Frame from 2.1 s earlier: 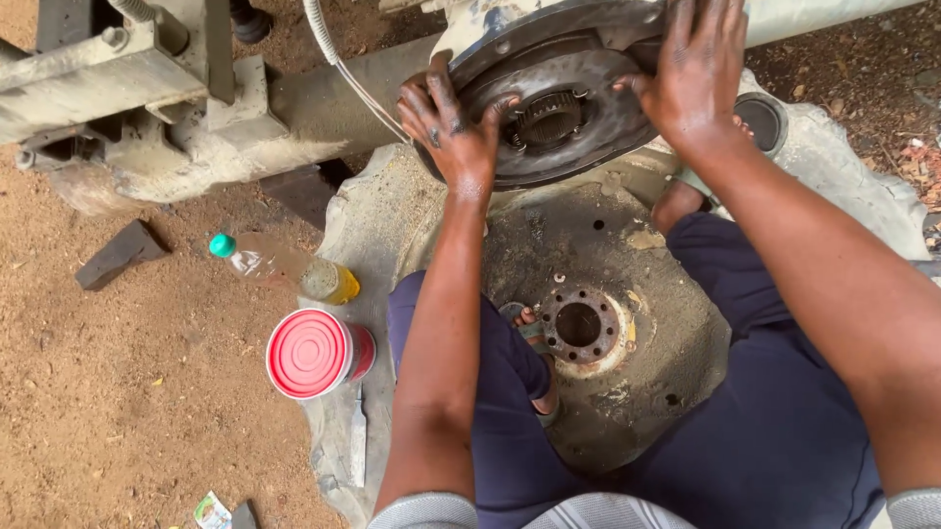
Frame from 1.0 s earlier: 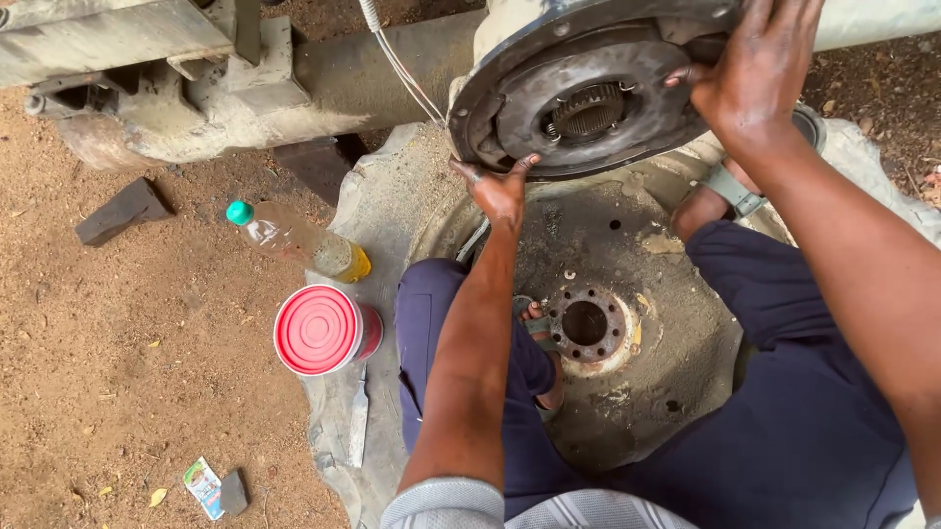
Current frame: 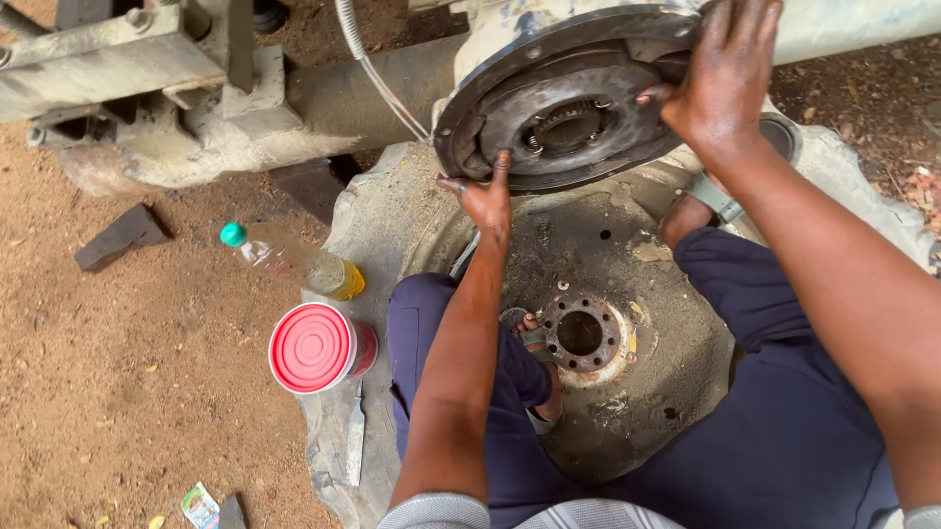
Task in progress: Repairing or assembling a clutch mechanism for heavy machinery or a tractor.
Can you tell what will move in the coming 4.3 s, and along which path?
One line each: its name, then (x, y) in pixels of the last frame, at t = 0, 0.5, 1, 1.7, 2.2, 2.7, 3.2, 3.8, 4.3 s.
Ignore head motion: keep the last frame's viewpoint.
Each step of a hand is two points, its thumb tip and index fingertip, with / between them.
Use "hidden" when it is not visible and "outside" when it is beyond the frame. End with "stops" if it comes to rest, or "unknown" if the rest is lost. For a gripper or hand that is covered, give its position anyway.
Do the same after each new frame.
left hand: (508, 152)/(435, 175) (506, 148)/(432, 171) (511, 145)/(425, 164) (507, 141)/(427, 159) (504, 143)/(425, 158) stops
right hand: (653, 89)/outside (648, 86)/outside (649, 86)/(721, 2) (648, 77)/outside (640, 83)/(706, 8) (676, 70)/outside (697, 28)/outside (695, 44)/outside (715, 41)/outside

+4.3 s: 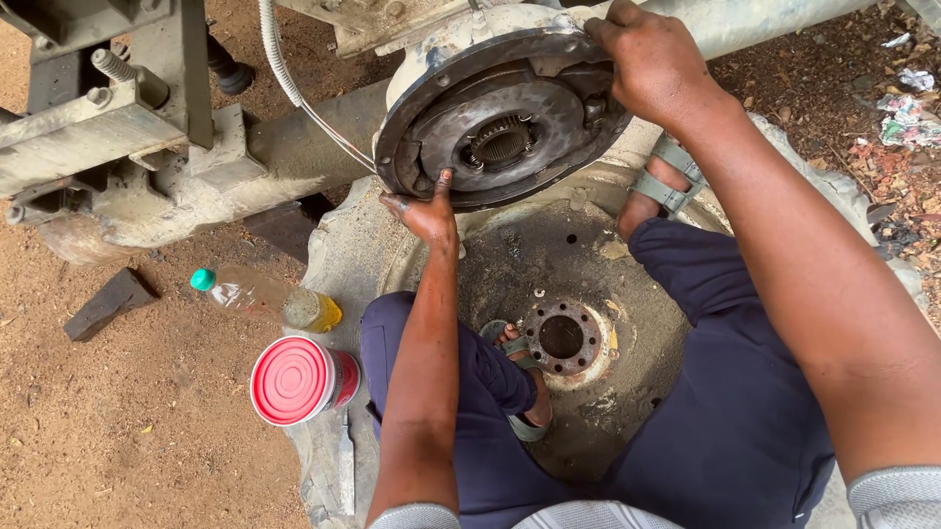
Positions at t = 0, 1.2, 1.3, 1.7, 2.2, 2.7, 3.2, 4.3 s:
round metal clutch pressure plate: (500, 141) (497, 137) (494, 137) (482, 135) (503, 201) (455, 163) (507, 162) (525, 156)
left hand: (451, 171)/(379, 195) (447, 170)/(375, 192) (442, 171)/(370, 192) (424, 170)/(352, 193) (444, 187)/(381, 186) (408, 198)/(351, 203) (449, 194)/(376, 208) (468, 191)/(391, 215)
right hand: (621, 61)/(592, 20) (559, 89)/(598, 15) (553, 96)/(596, 32) (540, 86)/outside (656, 103)/(718, 21) (748, 177)/(815, 125) (575, 190)/(617, 139) (486, 173)/(560, 142)

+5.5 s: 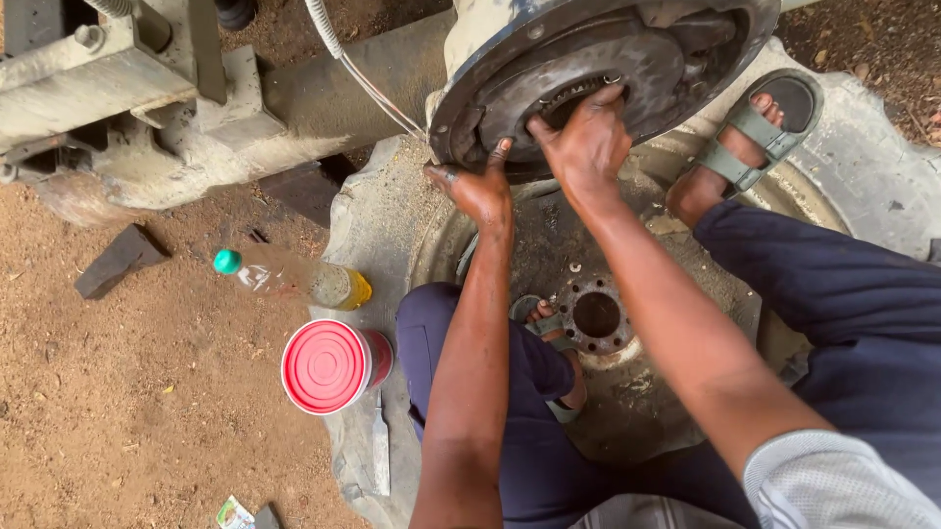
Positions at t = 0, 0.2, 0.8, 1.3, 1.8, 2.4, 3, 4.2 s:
left hand: (510, 145)/(425, 171) (511, 146)/(425, 171) (510, 148)/(423, 173) (508, 151)/(425, 169) (511, 147)/(428, 157) (511, 155)/(428, 169) (507, 154)/(425, 170) (555, 113)/(432, 93)
right hand: (532, 124)/(622, 84) (532, 122)/(610, 93) (531, 124)/(619, 93) (540, 142)/(617, 114) (554, 120)/(577, 140) (539, 138)/(618, 114) (539, 128)/(619, 111) (603, 120)/(740, 81)

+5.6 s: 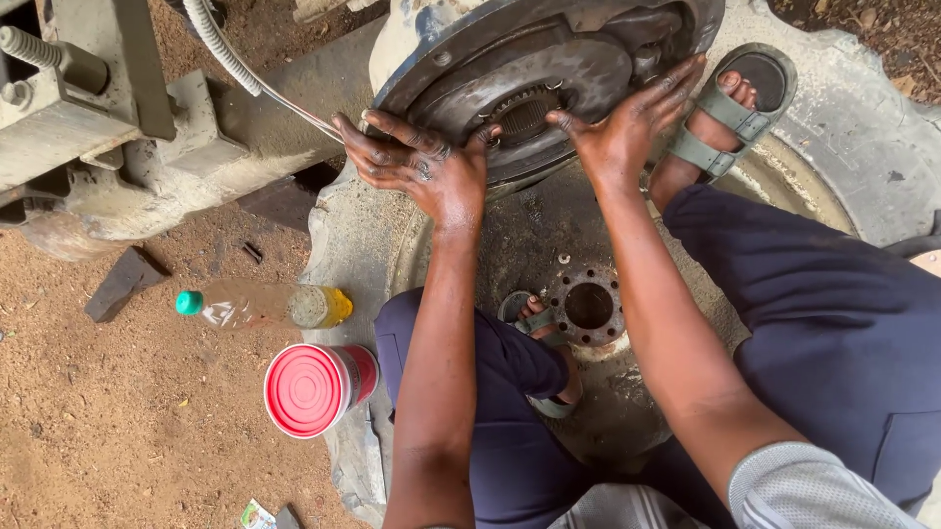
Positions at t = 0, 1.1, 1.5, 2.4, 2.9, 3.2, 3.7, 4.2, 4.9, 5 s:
right hand: (557, 121)/(693, 70) (546, 175)/(532, 117) (530, 197)/(527, 125) (561, 188)/(536, 110) (643, 143)/(659, 131) (731, 42)/(760, 34) (654, 80)/outside (733, 12)/outside (707, 23)/outside (706, 23)/outside

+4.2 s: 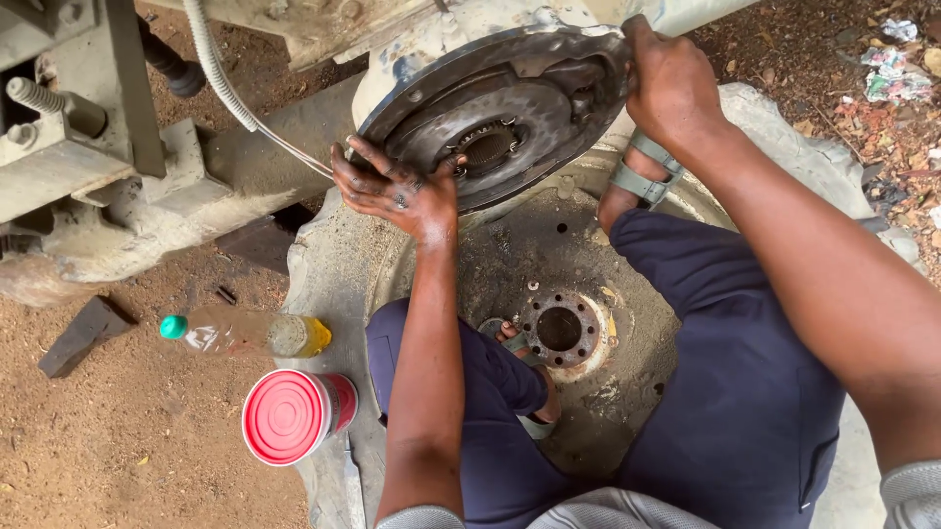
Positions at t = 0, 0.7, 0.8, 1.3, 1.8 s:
right hand: (647, 72)/(635, 35) (629, 80)/(636, 40) (627, 80)/(636, 40) (620, 90)/(633, 36) (620, 92)/(633, 29)

